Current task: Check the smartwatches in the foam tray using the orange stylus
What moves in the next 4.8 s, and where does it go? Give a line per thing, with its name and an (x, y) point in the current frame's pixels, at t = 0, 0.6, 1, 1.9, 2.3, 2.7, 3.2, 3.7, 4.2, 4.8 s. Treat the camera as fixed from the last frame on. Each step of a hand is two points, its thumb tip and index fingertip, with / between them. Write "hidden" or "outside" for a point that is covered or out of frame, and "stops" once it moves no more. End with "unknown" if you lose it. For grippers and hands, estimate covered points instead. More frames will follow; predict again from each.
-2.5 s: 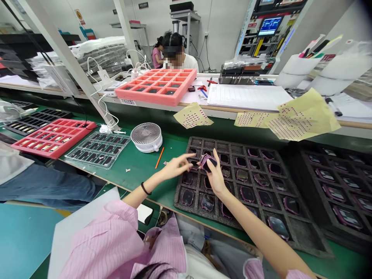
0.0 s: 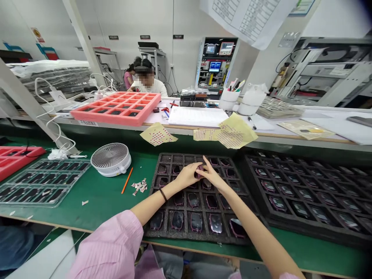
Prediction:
stack of purple smartwatch cases: (201, 170) (202, 178) (210, 171) (206, 173) (206, 172) (207, 172) (199, 166) (182, 158) (190, 155) hidden
purple smartwatch case: hidden hidden hidden (190, 173) (190, 171) (190, 172) (172, 153) (170, 154) hidden hidden
left hand: (200, 177)/(204, 165) (206, 187)/(209, 171) (196, 167)/(194, 162) (194, 169)/(194, 166) (194, 168)/(194, 165) (193, 168)/(194, 166) (176, 155)/(177, 152) (171, 158)/(173, 154) (191, 162)/(195, 152) (183, 163)/(185, 157)
right hand: (197, 171)/(198, 158) (200, 178)/(200, 175) (206, 169)/(206, 167) (201, 173)/(202, 170) (202, 172)/(203, 169) (202, 172)/(203, 169) (194, 166)/(195, 163) (177, 159)/(179, 157) (190, 152)/(190, 155) (191, 159)/(192, 152)

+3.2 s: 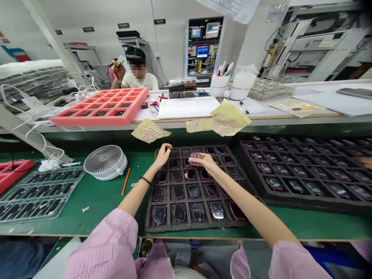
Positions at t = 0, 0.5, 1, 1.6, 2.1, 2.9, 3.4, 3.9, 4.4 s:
stack of purple smartwatch cases: (195, 158) (177, 152) (185, 149) hidden hidden hidden hidden hidden hidden
stack of purple smartwatch cases: hidden hidden hidden hidden hidden (225, 143) (230, 151) (220, 152) (214, 151)
left hand: (171, 150)/(171, 147) (167, 154)/(168, 150) (187, 155)/(190, 144) (179, 156)/(181, 150) (208, 151)/(211, 148) (225, 147)/(225, 145) (231, 157)/(234, 153) (221, 158)/(224, 154) (219, 157)/(218, 152)
right hand: (190, 159)/(191, 156) (172, 154)/(174, 151) (185, 145)/(185, 148) (187, 152)/(187, 145) (190, 179)/(185, 167) (202, 186)/(196, 173) (202, 187)/(196, 175) unknown

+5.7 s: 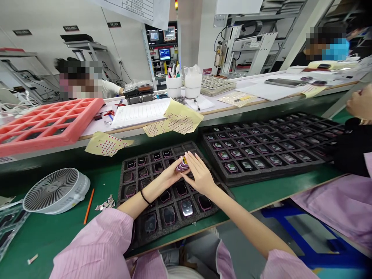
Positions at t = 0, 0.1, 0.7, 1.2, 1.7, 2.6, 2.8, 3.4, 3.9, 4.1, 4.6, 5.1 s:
stack of purple smartwatch cases: (183, 164) (184, 163) (182, 154) (184, 156) (150, 176) (130, 193) (131, 195) (138, 185) (137, 188) (136, 189) stops
purple smartwatch case with yellow and white back: hidden hidden hidden hidden hidden hidden hidden (121, 245) (126, 233) (129, 229) hidden hidden
left hand: (184, 157)/(186, 158) (184, 156)/(187, 158) (187, 150)/(189, 151) (184, 164)/(186, 157) (153, 183)/(153, 168) (102, 203)/(106, 201) (110, 204)/(113, 200) (117, 212)/(121, 204) (122, 246)/(130, 235) (125, 234)/(130, 225) (134, 189)/(137, 181) (134, 203)/(133, 189)
right hand: (185, 171)/(186, 155) (184, 169)/(188, 154) (187, 165)/(191, 148) (193, 167)/(193, 156) (148, 170)/(143, 169) (132, 187)/(123, 192) (132, 186)/(122, 191) (138, 180)/(133, 180) (137, 183)/(131, 182) (135, 184)/(128, 183) (133, 184)/(127, 188) (135, 184)/(130, 184)

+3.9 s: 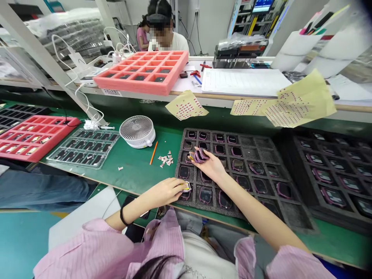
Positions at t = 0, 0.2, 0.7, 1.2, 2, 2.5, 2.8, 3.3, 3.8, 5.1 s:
stack of purple smartwatch cases: (201, 156) (201, 156) (200, 159) (202, 158) (202, 158) (203, 157) (201, 158) (201, 159) (203, 158) (199, 166)
left hand: (182, 194)/(188, 190) (185, 187)/(188, 182) (201, 156)/(203, 149) (200, 168)/(199, 155) (201, 164)/(199, 140) (204, 164)/(207, 147) (205, 163)/(206, 149) (189, 150)/(191, 148) (168, 154)/(169, 155) (191, 173)/(189, 171)
right hand: (202, 151)/(196, 148) (201, 152)/(195, 148) (199, 151)/(193, 152) (201, 152)/(197, 150) (201, 151)/(201, 150) (201, 151)/(200, 149) (200, 152)/(198, 151) (200, 152)/(195, 152) (204, 150)/(197, 150) (197, 157)/(188, 159)

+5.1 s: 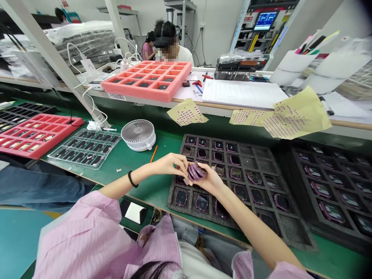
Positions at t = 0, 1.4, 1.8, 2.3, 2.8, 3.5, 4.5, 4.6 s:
stack of purple smartwatch cases: (196, 172) (203, 162) (207, 160) (208, 161) (213, 160) (206, 161) stops
left hand: (188, 178)/(186, 176) (189, 159)/(194, 158) (199, 162)/(199, 158) (203, 161)/(199, 160) (207, 164)/(208, 155) (171, 165)/(169, 167) stops
right hand: (195, 163)/(186, 164) (206, 155)/(197, 151) (210, 155)/(203, 148) (210, 156)/(205, 148) (215, 156)/(213, 146) (210, 155)/(205, 149) (209, 154)/(200, 150) (209, 155)/(200, 151)

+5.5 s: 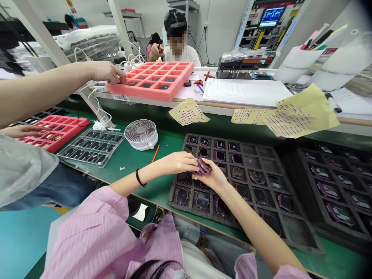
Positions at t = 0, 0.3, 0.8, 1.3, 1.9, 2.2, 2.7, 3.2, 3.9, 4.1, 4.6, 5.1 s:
stack of purple smartwatch cases: (203, 167) (202, 167) (196, 170) (198, 166) (199, 165) (199, 165) (198, 168) (201, 166) (207, 164) (206, 165) (207, 164) (202, 168)
left hand: (194, 171)/(197, 174) (196, 171)/(197, 172) (194, 169)/(193, 161) (179, 166)/(177, 163) (181, 159)/(181, 157) (195, 161)/(198, 161) (196, 163)/(195, 162) (200, 171)/(199, 169) (212, 185)/(211, 185) (210, 181)/(209, 181) (208, 180)/(207, 181) (196, 167)/(197, 167)
right hand: (200, 159)/(198, 161) (198, 159)/(197, 161) (194, 163)/(191, 163) (198, 159)/(192, 157) (199, 158)/(192, 158) (199, 158)/(193, 159) (197, 160)/(192, 161) (198, 155)/(195, 158) (206, 153)/(202, 156) (204, 155)/(202, 157) (205, 155)/(204, 157) (199, 158)/(194, 162)

